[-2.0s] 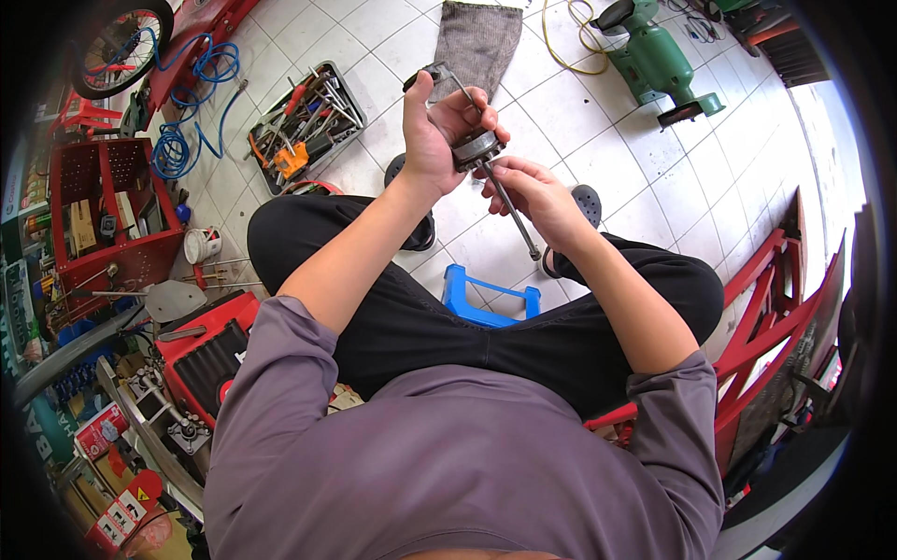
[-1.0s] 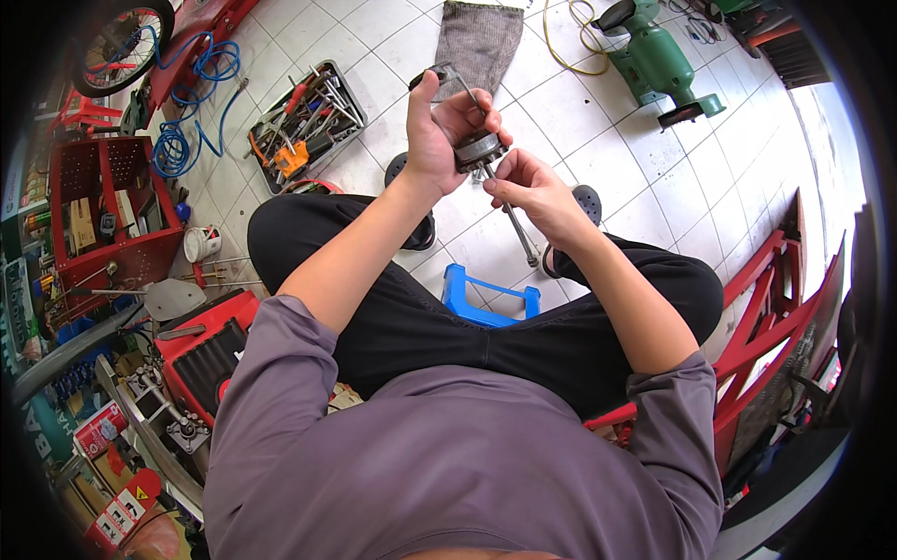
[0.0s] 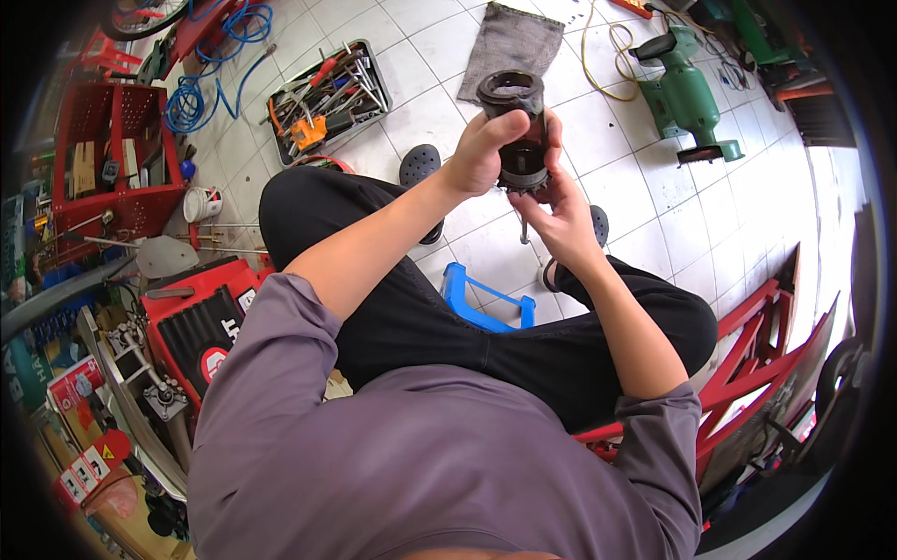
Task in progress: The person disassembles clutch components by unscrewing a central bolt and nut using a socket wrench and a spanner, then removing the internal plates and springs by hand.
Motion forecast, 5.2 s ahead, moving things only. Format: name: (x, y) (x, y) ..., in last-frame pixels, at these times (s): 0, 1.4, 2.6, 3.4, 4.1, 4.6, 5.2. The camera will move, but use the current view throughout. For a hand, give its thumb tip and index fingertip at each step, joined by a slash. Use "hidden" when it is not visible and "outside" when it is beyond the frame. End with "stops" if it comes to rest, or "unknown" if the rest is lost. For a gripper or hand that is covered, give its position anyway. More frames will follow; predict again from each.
left hand: (514, 112)/(552, 142) (481, 88)/(546, 137) (494, 85)/(550, 126) (519, 127)/(558, 144) (516, 128)/(558, 144) stops
right hand: (516, 192)/(521, 177) (529, 196)/(516, 189) (526, 193)/(521, 195) (534, 202)/(529, 186) (533, 201)/(532, 181) (541, 203)/(529, 189) (539, 205)/(528, 193)

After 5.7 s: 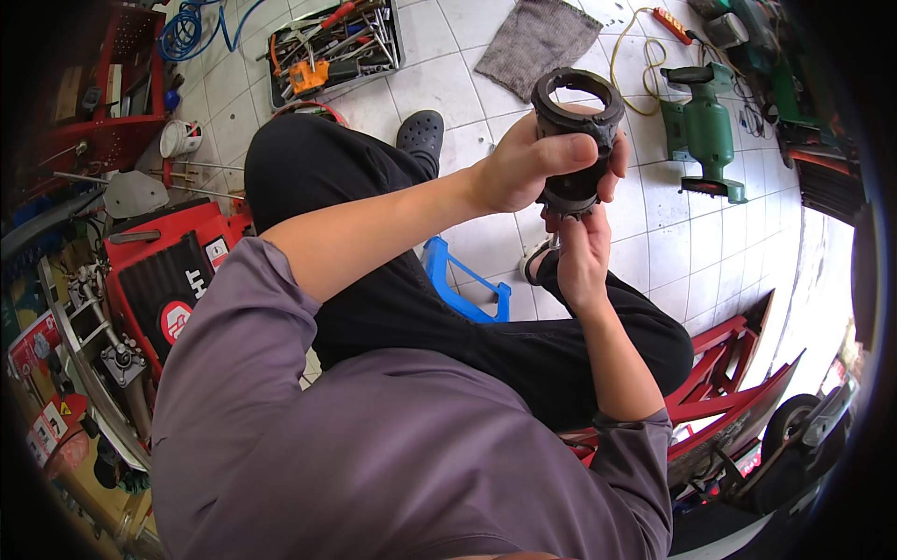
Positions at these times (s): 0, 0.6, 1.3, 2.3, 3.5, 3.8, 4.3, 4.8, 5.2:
black metal clutch housing with ring end: (576, 137) (575, 143) (573, 140) (563, 131) (536, 123) (531, 121) (530, 119) (525, 110) (520, 110)
long steel socket wrench: hidden hidden hidden hidden (526, 174) (532, 175) (543, 193) (566, 184) (653, 183)
left hand: (595, 152)/(617, 168) (590, 154)/(615, 176) (584, 149)/(615, 177) (555, 129)/(600, 160) (500, 58)/(553, 110) (500, 56)/(553, 107) (506, 61)/(553, 106) (487, 51)/(548, 94) (475, 55)/(545, 95)
right hand: (558, 211)/(559, 188) (552, 217)/(557, 187) (549, 220)/(562, 186) (554, 210)/(546, 207) (526, 188)/(531, 188) (536, 186)/(532, 194) (534, 187)/(542, 183) (555, 182)/(558, 181) (659, 176)/(646, 174)

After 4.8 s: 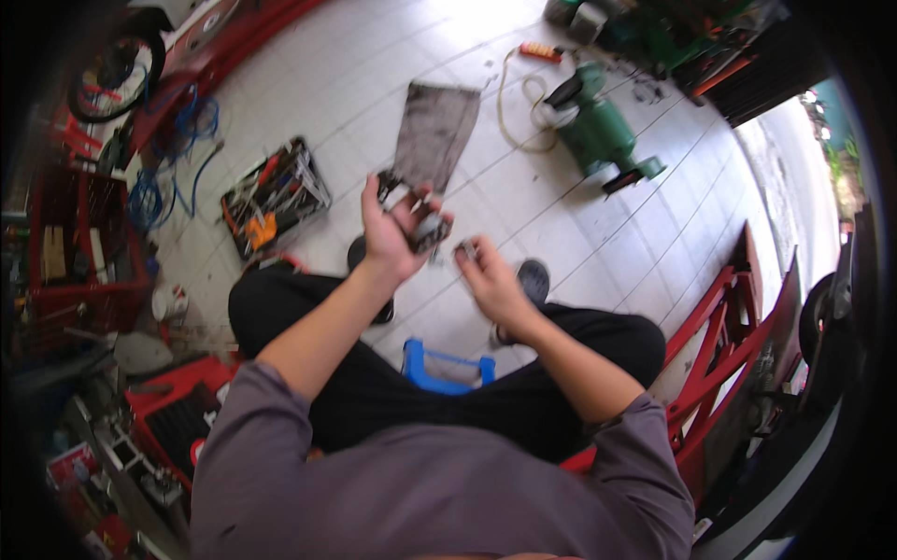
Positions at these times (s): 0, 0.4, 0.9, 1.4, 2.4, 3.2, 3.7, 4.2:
black metal clutch housing with ring end: (412, 211) (412, 213) (429, 214) (477, 252) (478, 285) (488, 272) (481, 254) (437, 222)
long steel socket wrench: (469, 253) (537, 215) (498, 228) (599, 254) (528, 289) (546, 272) (607, 216) (568, 220)
left hand: (367, 179)/(424, 191) (363, 184)/(425, 192) (435, 196)/(453, 206) (478, 275)/(477, 251) (498, 297)/(498, 271) (489, 299)/(489, 273) (488, 285)/(504, 238) (492, 250)/(478, 220)
right hand: (458, 256)/(463, 253) (538, 207)/(528, 212) (495, 236)/(482, 219) (704, 275)/(670, 295) (540, 302)/(534, 294) (582, 263)/(577, 257) (656, 191)/(646, 204) (626, 193)/(613, 205)

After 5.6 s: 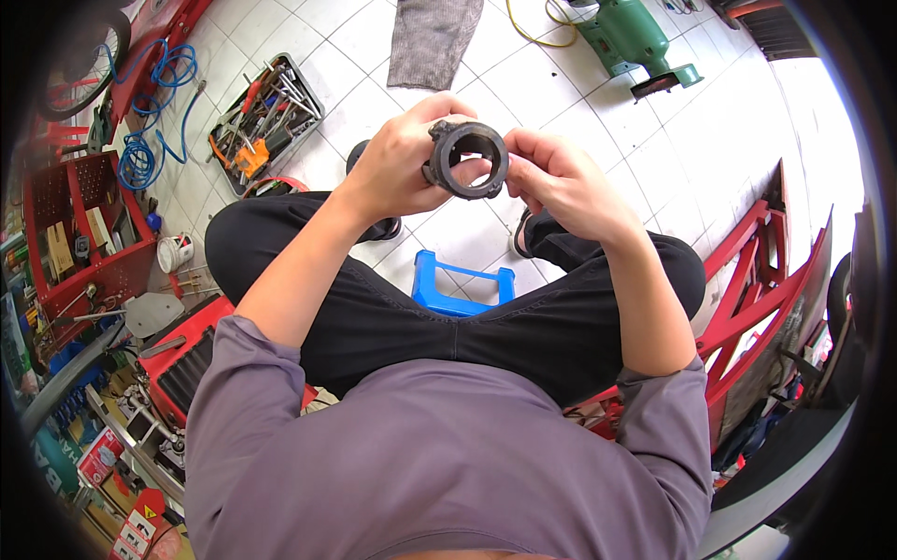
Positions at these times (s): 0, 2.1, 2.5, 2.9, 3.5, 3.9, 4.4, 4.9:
black metal clutch housing with ring end: (467, 160) (445, 132) (478, 177) (473, 174) (475, 166) (472, 166) hidden hidden
long steel socket wrench: hidden (557, 112) (532, 142) (529, 149) (523, 153) (520, 155) (540, 127) (461, 108)
left hand: (483, 165)/(482, 145) (439, 105)/(454, 133) (481, 192)/(467, 171) (473, 188)/(465, 172) (468, 178)/(464, 163) (470, 175)/(458, 160) (537, 58)/(538, 69) (525, 109)/(516, 83)
right hand: (498, 159)/(495, 172) (554, 120)/(548, 125) (532, 147)/(526, 148) (531, 160)/(524, 156) (525, 167)/(516, 160) (522, 164)/(511, 159) (560, 82)/(555, 74) (544, 84)/(553, 105)

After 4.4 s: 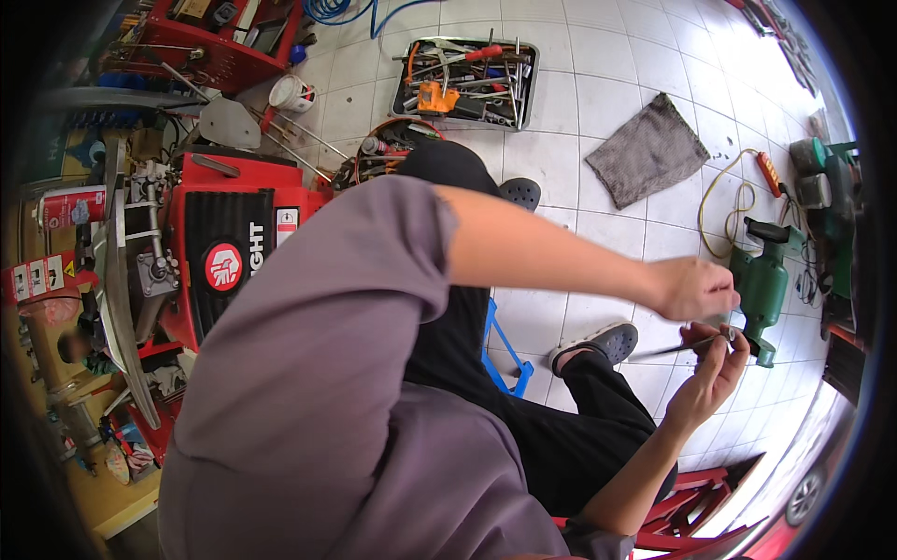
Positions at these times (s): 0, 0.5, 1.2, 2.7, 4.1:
long steel socket wrench: (684, 346) (656, 280) (653, 267) hidden hidden
left hand: (723, 303)/(712, 301) (692, 333)/(702, 310) (697, 337)/(696, 326) (629, 400)/(640, 381) (473, 399)/(463, 390)
right hand: (722, 337)/(722, 325) (711, 324)/(700, 337) (723, 328)/(700, 339) (675, 377)/(664, 363) (501, 415)/(491, 416)

